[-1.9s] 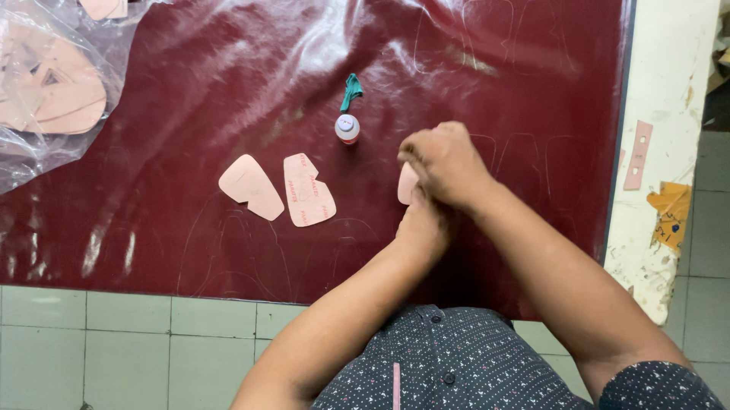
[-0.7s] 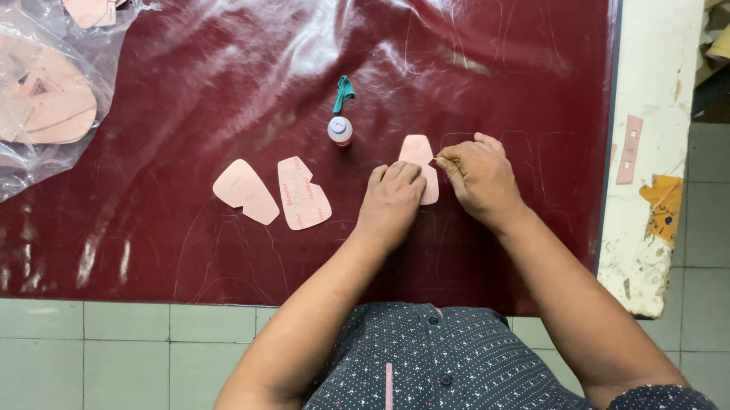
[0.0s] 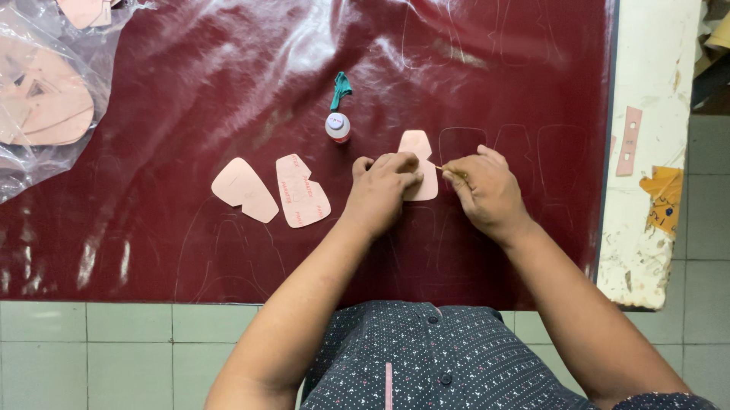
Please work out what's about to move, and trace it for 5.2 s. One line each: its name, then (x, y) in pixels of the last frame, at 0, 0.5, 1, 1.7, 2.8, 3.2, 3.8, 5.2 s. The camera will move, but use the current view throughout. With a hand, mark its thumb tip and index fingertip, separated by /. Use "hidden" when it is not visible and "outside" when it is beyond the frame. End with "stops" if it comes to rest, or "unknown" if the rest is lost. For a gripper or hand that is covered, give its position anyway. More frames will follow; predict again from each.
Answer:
pink notched template, printed on one side: (417, 163) (419, 164) (418, 152) (419, 164) (371, 168) stops
small plastic bottle with red label: (338, 128) (338, 128) (338, 128) (340, 126) (282, 112) stops
thin gold marking pen: (445, 170) (429, 205) hidden hidden hidden hidden hidden hidden
left hand: (402, 188)/(419, 181) (395, 186)/(421, 179) (400, 191)/(416, 182) (360, 141)/(331, 103) (348, 202)/(345, 172) (362, 196)/(359, 164) (363, 196)/(359, 163) (366, 199)/(366, 167)
right hand: (447, 176)/(448, 171) (427, 210)/(429, 205) (408, 190)/(409, 189) (418, 193)/(440, 159) (386, 218)/(392, 182) (402, 213)/(399, 184) (404, 214)/(391, 190) (402, 216)/(393, 192)

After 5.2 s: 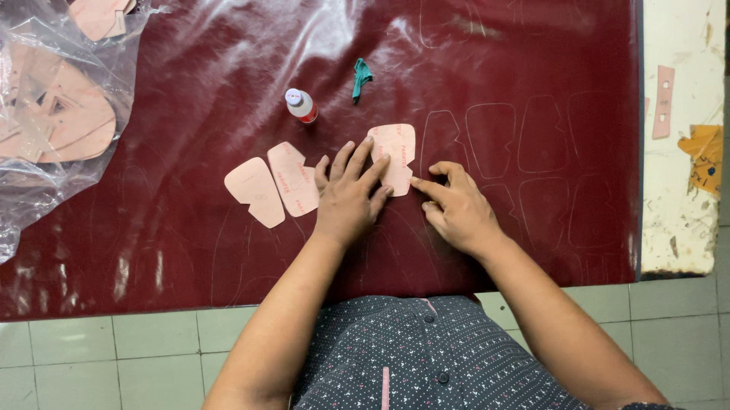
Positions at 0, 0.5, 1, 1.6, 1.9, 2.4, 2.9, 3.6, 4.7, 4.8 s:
pink notched template with red print: (293, 179) (293, 179) (293, 179) (293, 179) (293, 179) (293, 179) (293, 179) (293, 179) (223, 194) (224, 193)
plain pink notched template: (255, 190) (255, 190) (255, 190) (255, 190) (255, 190) (255, 190) (255, 190) (255, 190) (220, 199) (218, 197)
thin gold marking pen: hidden hidden hidden hidden (425, 128) (421, 161) (426, 173) (401, 196) (430, 129) (440, 125)
left hand: (389, 190)/(386, 158) (426, 186)/(403, 170) (426, 208)/(431, 185) (419, 176)/(396, 152) (409, 177)/(404, 165) (397, 178)/(401, 164) (398, 187)/(395, 172) (390, 174)/(401, 166) (288, 210)/(282, 183) (287, 212)/(282, 183)
right hand: (427, 204)/(415, 180) (393, 148)/(394, 145) (373, 158)/(381, 156) (395, 119)/(399, 119) (423, 127)/(429, 125) (421, 164)/(427, 161) (427, 175)/(431, 172) (402, 199)/(403, 193) (413, 145)/(423, 122) (418, 136)/(425, 125)

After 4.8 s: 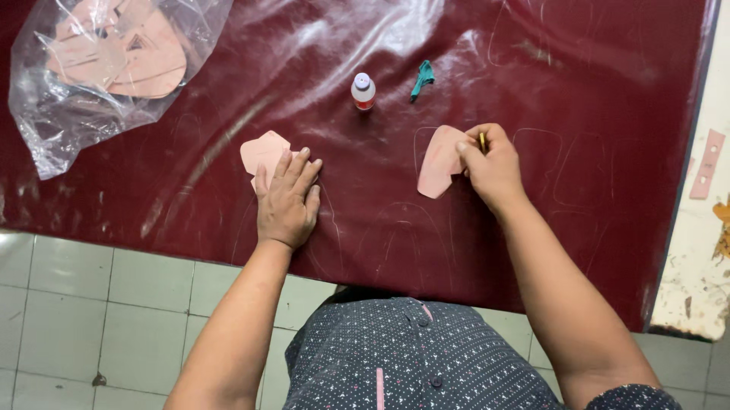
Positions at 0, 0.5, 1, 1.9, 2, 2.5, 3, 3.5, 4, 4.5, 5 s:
pink notched template, printed on one side: (441, 161) (386, 165) (391, 160) stops
pink notched template with red print: (275, 154) (283, 151) (288, 154) (286, 156) (286, 157) (288, 159) (294, 175) stops
pink strip template with two holes: (707, 165) (707, 165) (707, 165) (707, 165) (707, 165) (707, 165) (707, 165) (707, 165) (705, 159) (665, 135) (359, 208)
thin gold marking pen: (482, 140) hidden hidden hidden hidden (428, 197) hidden hidden hidden hidden hidden
left hand: (317, 190)/(319, 162) (325, 193)/(325, 164) (328, 195)/(329, 168) (328, 194)/(328, 170) (328, 196)/(329, 172) (330, 198)/(331, 171) (313, 192)/(298, 158) (285, 185)/(267, 155) (275, 185)/(263, 161) (284, 182)/(270, 155) (340, 213)/(337, 186)
right hand: (459, 145)/(468, 137) (410, 204)/(411, 193) (410, 197)/(423, 176) (411, 190)/(422, 173) (413, 190)/(424, 171) (417, 195)/(428, 172) (436, 209)/(447, 190) (457, 205)/(466, 190) (699, 176)/(718, 179) (653, 167)/(673, 153) (383, 224)/(383, 221)

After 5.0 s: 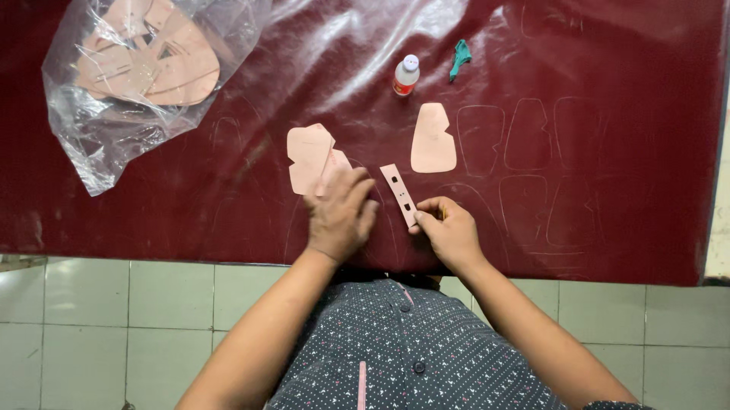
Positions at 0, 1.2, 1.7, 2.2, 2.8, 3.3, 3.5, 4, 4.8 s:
left hand: (374, 206)/(369, 180) (396, 209)/(394, 175) (399, 217)/(394, 182) (401, 218)/(389, 187) (398, 213)/(388, 186) (391, 206)/(389, 184) stops
right hand: (419, 213)/(416, 211) (411, 226)/(410, 203) (411, 227)/(410, 202) (411, 227)/(407, 202) (426, 227)/(416, 210) stops

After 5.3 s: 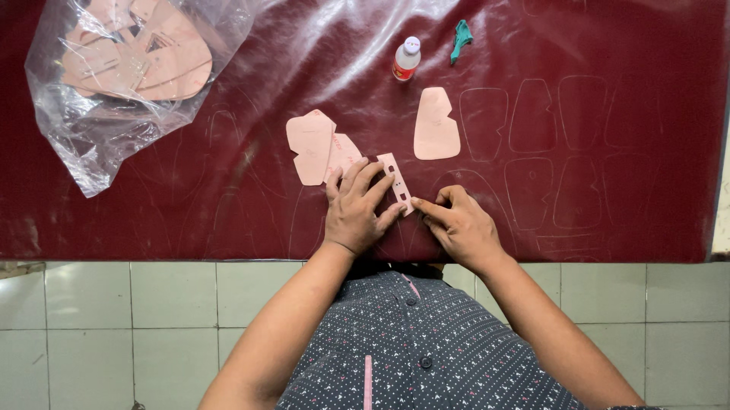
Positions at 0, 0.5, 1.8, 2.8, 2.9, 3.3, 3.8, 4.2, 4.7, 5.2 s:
pink strip template with two holes: (397, 184) (393, 181) (559, 109) stops
pink strip template with long slot: hidden hidden hidden hidden hidden (707, 108) (665, 90) (417, 183) (402, 180) (402, 184)
left hand: (400, 208)/(391, 179) (384, 195)/(378, 170) (354, 191)/(351, 165) (351, 217)/(326, 197) (351, 219)/(326, 197) (353, 219)/(328, 197) (359, 214)/(338, 191) (361, 214)/(353, 189) (397, 206)/(395, 174) (402, 210)/(395, 175)
right hand: (426, 221)/(415, 203) (397, 216)/(409, 180) (691, 121)/(699, 120) (681, 90)/(708, 72) (678, 93)/(704, 78) (711, 74)/(710, 75) (703, 64)/(707, 55) (419, 157)/(416, 149) (422, 210)/(414, 192) (425, 214)/(415, 195)

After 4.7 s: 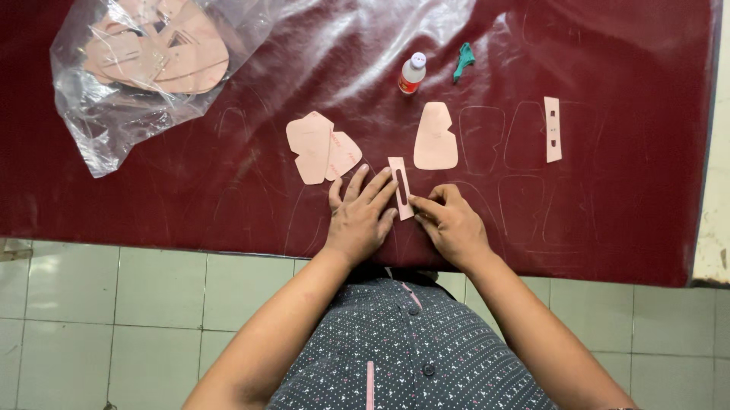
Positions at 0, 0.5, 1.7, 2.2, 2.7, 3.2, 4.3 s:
right hand: (418, 218)/(411, 201) (421, 223)/(413, 204) (420, 223)/(411, 202) (424, 218)/(411, 199) (420, 222)/(411, 202) (417, 224)/(410, 201) (464, 164)/(453, 164)

